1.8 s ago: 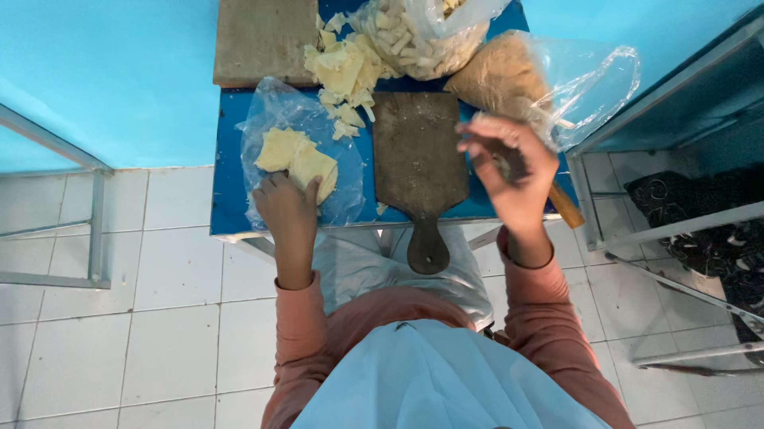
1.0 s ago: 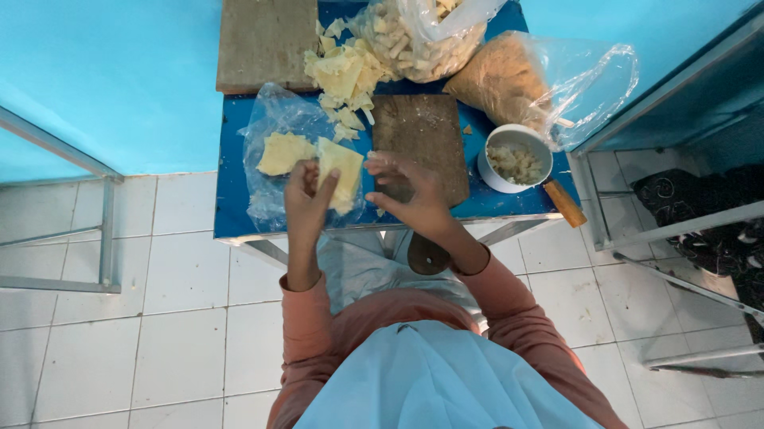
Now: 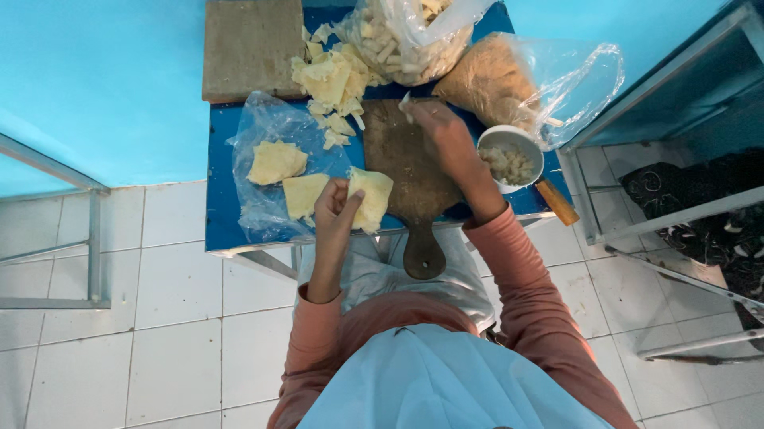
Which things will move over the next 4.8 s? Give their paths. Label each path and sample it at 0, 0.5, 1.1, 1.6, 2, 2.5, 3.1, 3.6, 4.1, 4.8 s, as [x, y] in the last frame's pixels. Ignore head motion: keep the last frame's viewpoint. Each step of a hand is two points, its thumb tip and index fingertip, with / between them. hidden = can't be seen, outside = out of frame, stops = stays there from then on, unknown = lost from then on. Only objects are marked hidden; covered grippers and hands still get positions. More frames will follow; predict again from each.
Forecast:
stack of yellow pastry wrappers: [370, 198] [388, 205] [384, 205] [384, 208] [372, 204] [379, 202] [383, 213] [378, 211] [381, 216] [375, 207]
thin pastry wrapper: [407, 107] [403, 125] stops
thin pastry wrapper: hidden hidden hidden [402, 181] [398, 131] [411, 137] [411, 137] [411, 137] [411, 137] hidden
thin pastry wrapper: hidden hidden hidden hidden hidden hidden [397, 195] [398, 197] [400, 200] [405, 144]
left hand: [360, 192]/[358, 191] [378, 198]/[378, 196] [387, 204]/[377, 199] [385, 204]/[373, 199] [371, 204]/[360, 200] [371, 200]/[369, 197] [378, 204]/[374, 205] [381, 201]/[370, 202] [386, 204]/[371, 202] [376, 203]/[360, 202]
right hand: [427, 127]/[410, 104] [393, 210]/[395, 170] [403, 199]/[404, 168] [414, 181]/[412, 141] [418, 137]/[405, 112] [402, 180]/[403, 149] [397, 197]/[402, 161] [401, 195]/[397, 157] [403, 198]/[401, 157] [426, 160]/[416, 130]

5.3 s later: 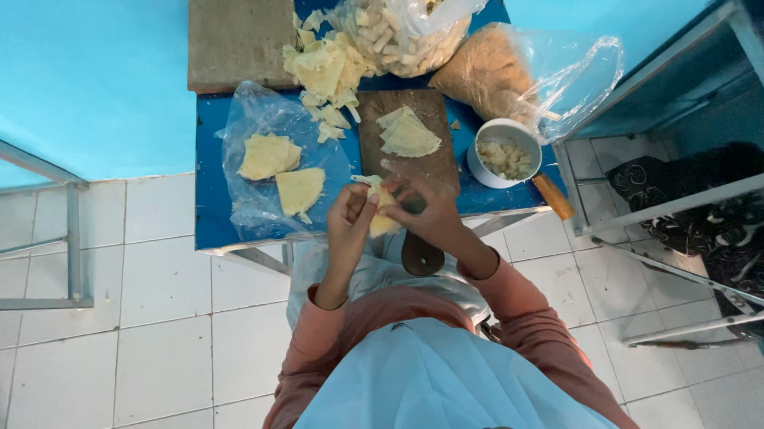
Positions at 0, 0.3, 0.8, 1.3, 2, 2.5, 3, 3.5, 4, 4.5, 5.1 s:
stack of yellow pastry wrappers: [381, 210] [381, 211] [369, 206] [371, 204] [370, 214] [380, 209] [381, 214] [369, 208] [367, 205] [383, 218] [362, 213]
thin pastry wrapper: hidden [400, 190] [403, 138] [406, 146] hidden hidden hidden hidden hidden hidden hidden
thin pastry wrapper: hidden hidden hidden hidden [409, 169] [409, 149] [409, 149] [409, 149] hidden hidden hidden
thin pastry wrapper: hidden hidden hidden hidden hidden [381, 185] [399, 196] [421, 132] [408, 162] [419, 158] hidden
thin pastry wrapper: hidden hidden hidden hidden hidden hidden hidden hidden hidden [403, 204] [411, 164]
left hand: [374, 197]/[370, 194] [375, 199]/[372, 197] [356, 198]/[354, 194] [358, 198]/[356, 193] [355, 201]/[358, 198] [369, 202]/[369, 196] [376, 201]/[370, 201] [359, 195]/[350, 204] [351, 196]/[353, 193] [374, 204]/[372, 202] [344, 202]/[347, 198]
right hand: [385, 213]/[391, 166] [402, 186]/[403, 152] [423, 134]/[416, 111] [422, 167]/[406, 146] [415, 163]/[414, 132] [388, 210]/[398, 182] [410, 189]/[409, 158] [434, 143]/[451, 109] [423, 179]/[413, 152] [404, 199]/[409, 172] [419, 175]/[417, 162]

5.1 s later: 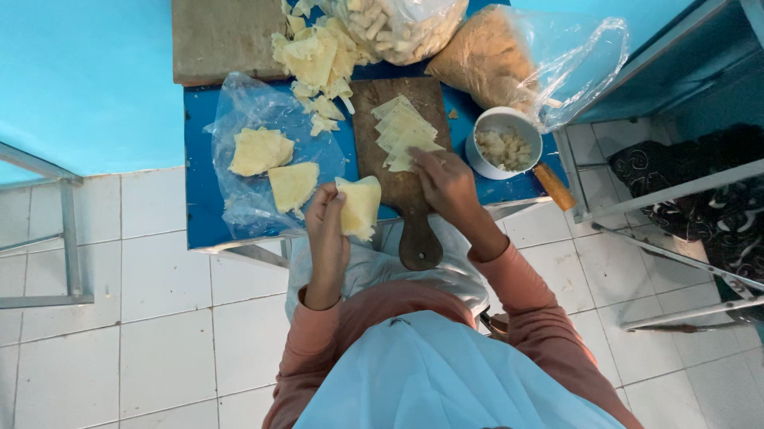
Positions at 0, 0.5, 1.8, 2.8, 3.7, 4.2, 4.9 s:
stack of yellow pastry wrappers: [359, 206] [387, 208] [394, 201] [392, 214] [391, 209] [390, 214] [304, 180]
thin pastry wrapper: hidden hidden hidden hidden hidden [404, 197] [411, 176]
left hand: [340, 195]/[343, 191] [378, 205]/[378, 191] [370, 212]/[382, 182] [387, 210]/[370, 172] [390, 220]/[367, 170] [384, 210]/[358, 169] [278, 175]/[255, 142]
right hand: [417, 166]/[415, 153] [389, 214]/[402, 174] [395, 224]/[397, 196] [407, 208]/[407, 174] [405, 217]/[404, 183] [407, 206]/[414, 170] [414, 196]/[413, 166]

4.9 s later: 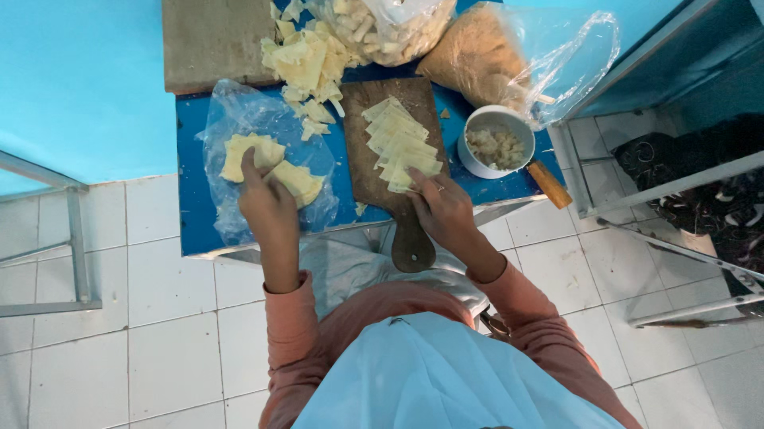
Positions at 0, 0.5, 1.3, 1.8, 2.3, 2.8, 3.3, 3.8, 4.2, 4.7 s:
left hand: [274, 179]/[250, 147] [328, 183]/[314, 161] [368, 194]/[360, 172] [371, 196]/[363, 173] [378, 197]/[370, 175] [401, 209]/[402, 184] [403, 213]/[405, 186] [405, 212]/[405, 186] [404, 210]/[406, 184] [406, 209]/[399, 173]
right hand: [410, 197]/[407, 167] [485, 184]/[493, 169] [478, 185]/[489, 177] [482, 187]/[505, 163] [480, 185]/[498, 169] [437, 195]/[435, 170] [417, 195]/[416, 171] [420, 202]/[412, 174] [420, 178]/[428, 151] [412, 189]/[408, 159]

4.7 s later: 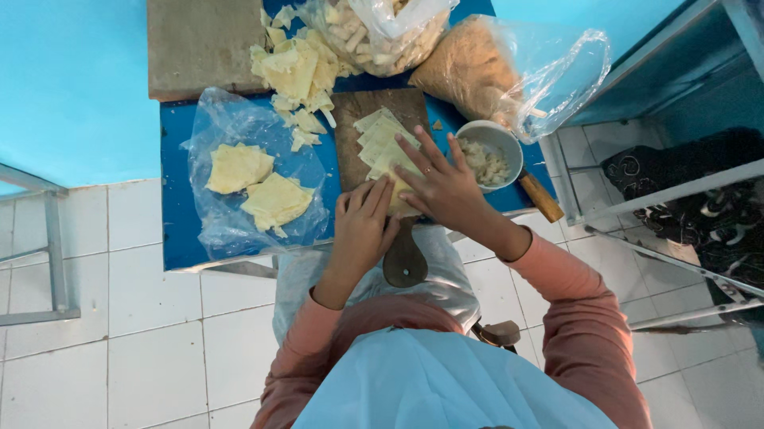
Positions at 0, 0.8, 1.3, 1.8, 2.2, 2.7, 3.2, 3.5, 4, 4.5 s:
left hand: [397, 218]/[391, 182] [395, 203]/[388, 170] [397, 198]/[390, 170] [394, 187]/[387, 160] [395, 186]/[387, 159] [393, 186]/[386, 160] [394, 186]/[389, 159] [390, 187]/[386, 161] stops
right hand: [404, 199]/[400, 169] [400, 191]/[394, 160] [405, 173]/[407, 136] [403, 171]/[413, 147] [404, 171]/[401, 141] [406, 164]/[400, 136] [394, 162]/[394, 126] [431, 145]/[432, 103] [475, 196]/[482, 186] [490, 199]/[492, 179]

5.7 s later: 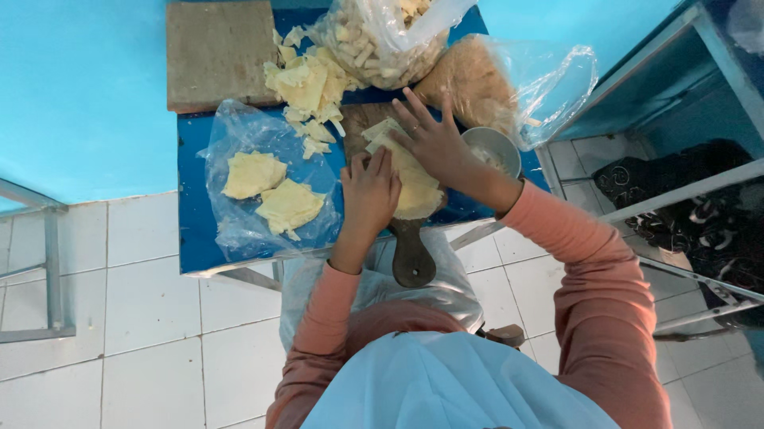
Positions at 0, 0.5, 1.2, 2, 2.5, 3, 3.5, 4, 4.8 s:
white plastic spoon: [526, 120] [526, 120] [526, 120] [526, 120] [526, 120] [521, 120] [541, 113] [502, 183] [420, 215]
left hand: [397, 176]/[389, 151] [396, 167]/[389, 148] [389, 154]/[380, 130] [381, 147]/[370, 119] [399, 213]/[375, 201] [394, 197]/[378, 188] [376, 205]/[368, 188] [366, 212]/[360, 196] [368, 206]/[360, 201]
right hand: [410, 148]/[391, 129] [422, 144]/[391, 113] [412, 131]/[391, 98] [544, 111]/[561, 76] [515, 107]/[536, 78] [509, 103]/[532, 77] [553, 100]/[586, 94] [519, 182]/[543, 169] [435, 223]/[452, 220]

